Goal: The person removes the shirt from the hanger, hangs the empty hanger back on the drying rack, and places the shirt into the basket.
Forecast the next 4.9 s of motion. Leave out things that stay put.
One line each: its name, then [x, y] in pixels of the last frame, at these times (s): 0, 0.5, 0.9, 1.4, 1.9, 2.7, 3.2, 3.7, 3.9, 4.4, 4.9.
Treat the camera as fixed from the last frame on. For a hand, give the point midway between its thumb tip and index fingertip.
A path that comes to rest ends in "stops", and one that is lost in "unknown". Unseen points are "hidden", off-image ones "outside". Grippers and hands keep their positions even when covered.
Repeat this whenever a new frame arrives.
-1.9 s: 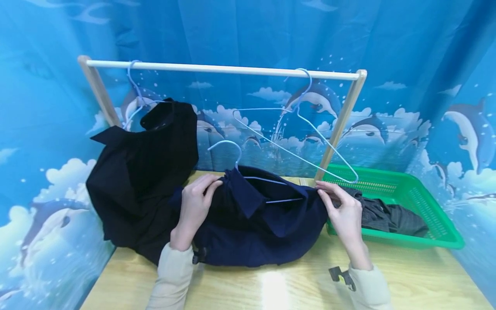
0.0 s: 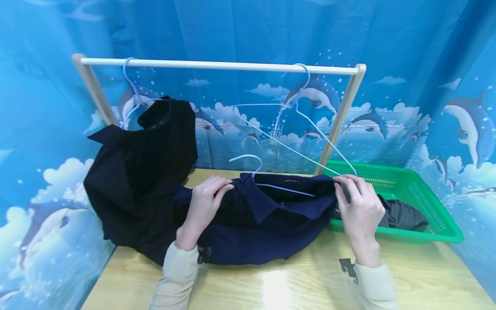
light blue wire hanger: [255, 190] [255, 189] [255, 188] [251, 186] [249, 185] [245, 186] [248, 187] [256, 199] [261, 203] [270, 201] [287, 194]
left hand: [232, 186] [231, 185] [231, 184] [226, 181] [224, 180] [221, 178] [225, 180] [236, 186] [240, 188] [239, 188] [225, 183]
right hand: [336, 179] [336, 180] [331, 183] [326, 184] [325, 185] [322, 186] [314, 189] [302, 203] [300, 204] [311, 200] [329, 194]

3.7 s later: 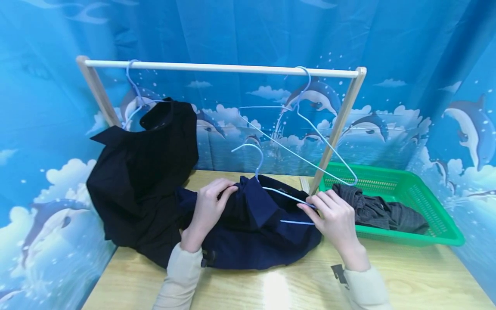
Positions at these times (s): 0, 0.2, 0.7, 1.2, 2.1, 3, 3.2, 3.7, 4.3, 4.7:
light blue wire hanger: [257, 200] [262, 204] [270, 202] [288, 195] [329, 186] [330, 182] [316, 179] [295, 168] [276, 128] [270, 132]
left hand: [237, 187] [241, 189] [240, 189] [226, 184] [210, 181] [221, 185] stops
right hand: [302, 204] [301, 206] [312, 202] [330, 195] [377, 192] [378, 191] [363, 191] [335, 183] [310, 141] [299, 145]

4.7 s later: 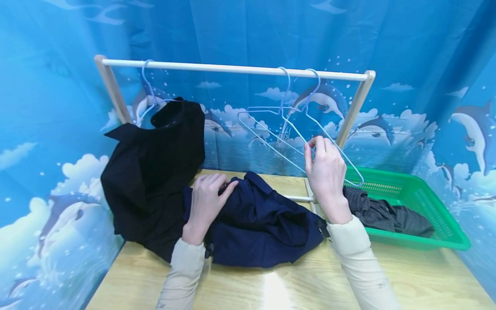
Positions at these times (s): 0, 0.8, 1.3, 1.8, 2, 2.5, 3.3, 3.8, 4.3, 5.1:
navy blue shirt: [260, 221] [260, 221] [256, 224] [256, 224] [256, 225] [258, 225] [259, 225] [261, 227] [266, 227] [277, 230]
left hand: [232, 184] [233, 184] [243, 188] [259, 197] [257, 195] [268, 208] [256, 219] [227, 225] [227, 213] [273, 216]
right hand: [307, 145] [277, 161] [241, 194] [257, 195] [265, 196] [300, 229] [281, 234] [285, 240] [281, 244] [290, 229]

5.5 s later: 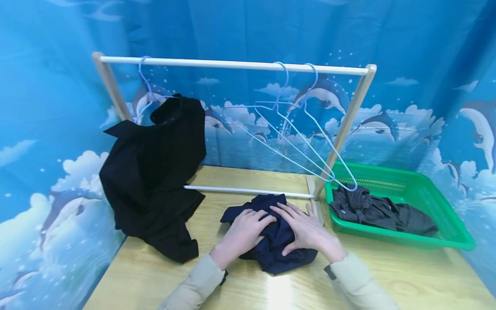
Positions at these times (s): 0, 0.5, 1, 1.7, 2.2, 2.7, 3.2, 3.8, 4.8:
navy blue shirt: [274, 232] [276, 233] [276, 233] [276, 236] [287, 233] [350, 218] [407, 197] [386, 204] [390, 203]
left hand: [270, 228] [273, 225] [270, 229] [270, 236] [283, 230] [345, 218] [404, 202] [378, 205] [358, 195]
right hand: [276, 230] [285, 236] [283, 236] [284, 239] [297, 232] [362, 222] [425, 206] [403, 207] [382, 196]

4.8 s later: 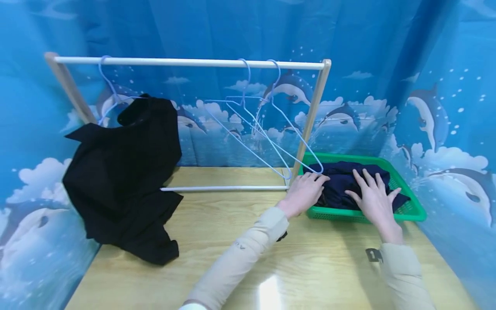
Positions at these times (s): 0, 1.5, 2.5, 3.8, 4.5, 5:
black button-up shirt: [126, 177] [126, 177] [126, 177] [138, 179] [138, 180] [141, 181]
light blue wire hanger: [122, 116] [122, 116] [122, 116] [134, 122] [135, 126] [135, 126]
left hand: [327, 182] [236, 182] [155, 146] [113, 144] [120, 154] [134, 164]
right hand: [348, 181] [259, 188] [232, 179] [193, 162] [136, 137] [135, 144]

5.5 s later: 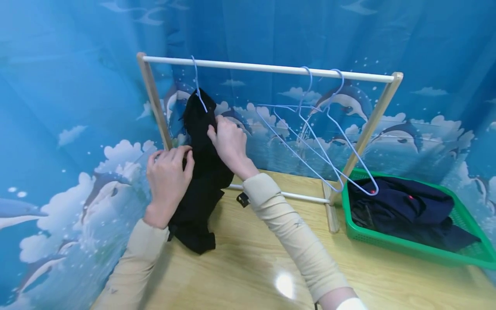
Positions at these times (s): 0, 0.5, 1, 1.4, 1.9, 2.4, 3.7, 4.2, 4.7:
black button-up shirt: [198, 172] [212, 171] [221, 180] [229, 193] [234, 196] [247, 206] [264, 216] stops
light blue wire hanger: [200, 118] [216, 117] [224, 139] [234, 159] [244, 164] [262, 170] [295, 185] [297, 187] [290, 190]
left hand: [188, 149] [176, 138] [181, 120] [198, 141] [202, 146] [214, 160] [232, 173] [235, 174] [246, 177]
right hand: [212, 126] [238, 125] [256, 151] [270, 170] [281, 170] [302, 174] [335, 189] [336, 190] [329, 193]

